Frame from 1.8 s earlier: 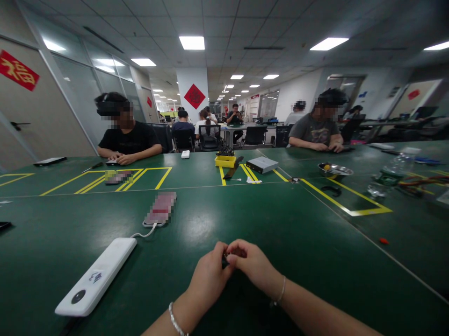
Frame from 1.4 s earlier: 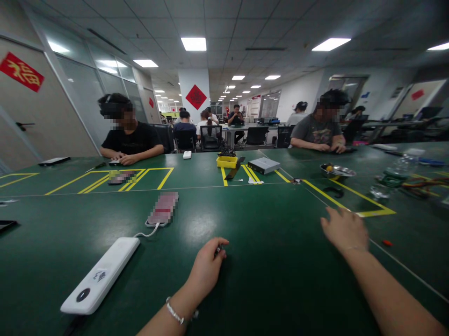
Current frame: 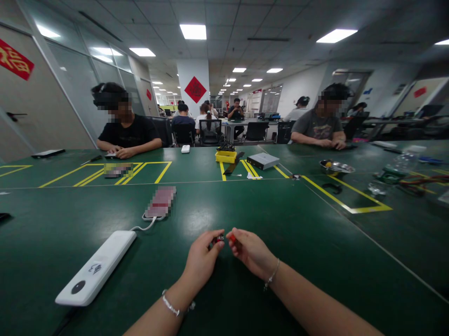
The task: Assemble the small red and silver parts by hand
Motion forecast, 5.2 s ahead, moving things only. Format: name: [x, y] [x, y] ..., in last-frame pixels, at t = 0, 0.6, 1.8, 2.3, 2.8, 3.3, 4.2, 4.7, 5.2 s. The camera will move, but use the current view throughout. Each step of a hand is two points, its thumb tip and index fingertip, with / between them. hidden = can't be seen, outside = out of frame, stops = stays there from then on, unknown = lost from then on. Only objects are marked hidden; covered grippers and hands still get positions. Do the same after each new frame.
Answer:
small red plastic part: [232, 239] [226, 238] [271, 213] [309, 223] [350, 234] [394, 245] stops
small silver metal part: [220, 238] [222, 241] [271, 215] [310, 224] [353, 234] [398, 244] hidden hidden hidden
left hand: [221, 242]/[225, 233] [223, 244]/[225, 241] [219, 244]/[218, 229] [218, 246]/[222, 240] [218, 248]/[222, 244] [218, 250]/[223, 240] [221, 252]/[226, 241] stops
right hand: [232, 230]/[229, 238] [228, 236]/[223, 237] [272, 209]/[268, 208] [369, 235]/[369, 231] unknown

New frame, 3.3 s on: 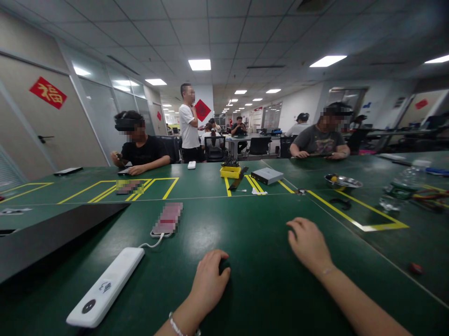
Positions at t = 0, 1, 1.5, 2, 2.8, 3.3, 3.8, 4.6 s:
small red plastic part: [415, 270] [415, 270] [415, 270] [415, 270] hidden hidden hidden [230, 249]
small silver metal part: [415, 267] hidden hidden hidden [230, 257] [228, 255] [228, 254] [211, 256]
left hand: [225, 271]/[229, 259] [228, 273]/[233, 261] [227, 274]/[233, 263] [228, 274]/[234, 263] [229, 260]/[229, 259] [227, 257]/[228, 256] [226, 255]/[229, 254] [222, 256]/[221, 249]

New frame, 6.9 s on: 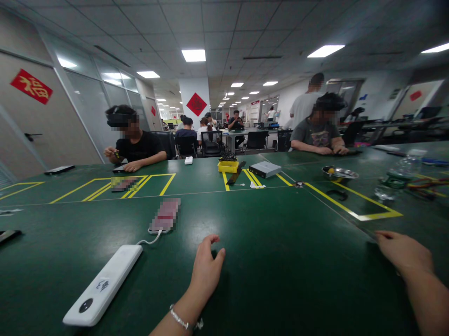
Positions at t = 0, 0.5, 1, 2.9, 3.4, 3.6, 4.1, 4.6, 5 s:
small silver metal part: hidden hidden [420, 256] hidden hidden hidden hidden [239, 260] [218, 243]
left hand: [220, 250]/[217, 239] [221, 253]/[220, 244] [223, 254]/[223, 245] [231, 271]/[236, 256] [230, 271]/[236, 256] [230, 272]/[236, 256] [231, 266]/[235, 254] [235, 266]/[237, 259] [217, 244]/[220, 239]

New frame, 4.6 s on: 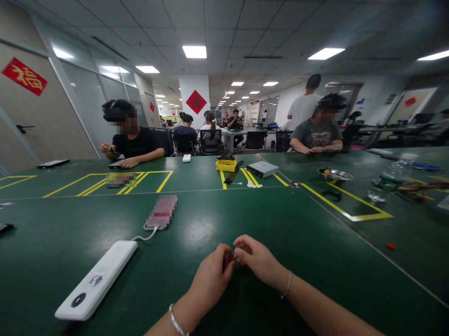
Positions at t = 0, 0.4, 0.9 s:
small silver metal part: [234, 257] [214, 240] [212, 237]
left hand: [230, 262]/[233, 256] [213, 241]/[217, 236] [211, 238]/[214, 235]
right hand: [238, 252]/[235, 247] [363, 238]/[369, 233] unknown

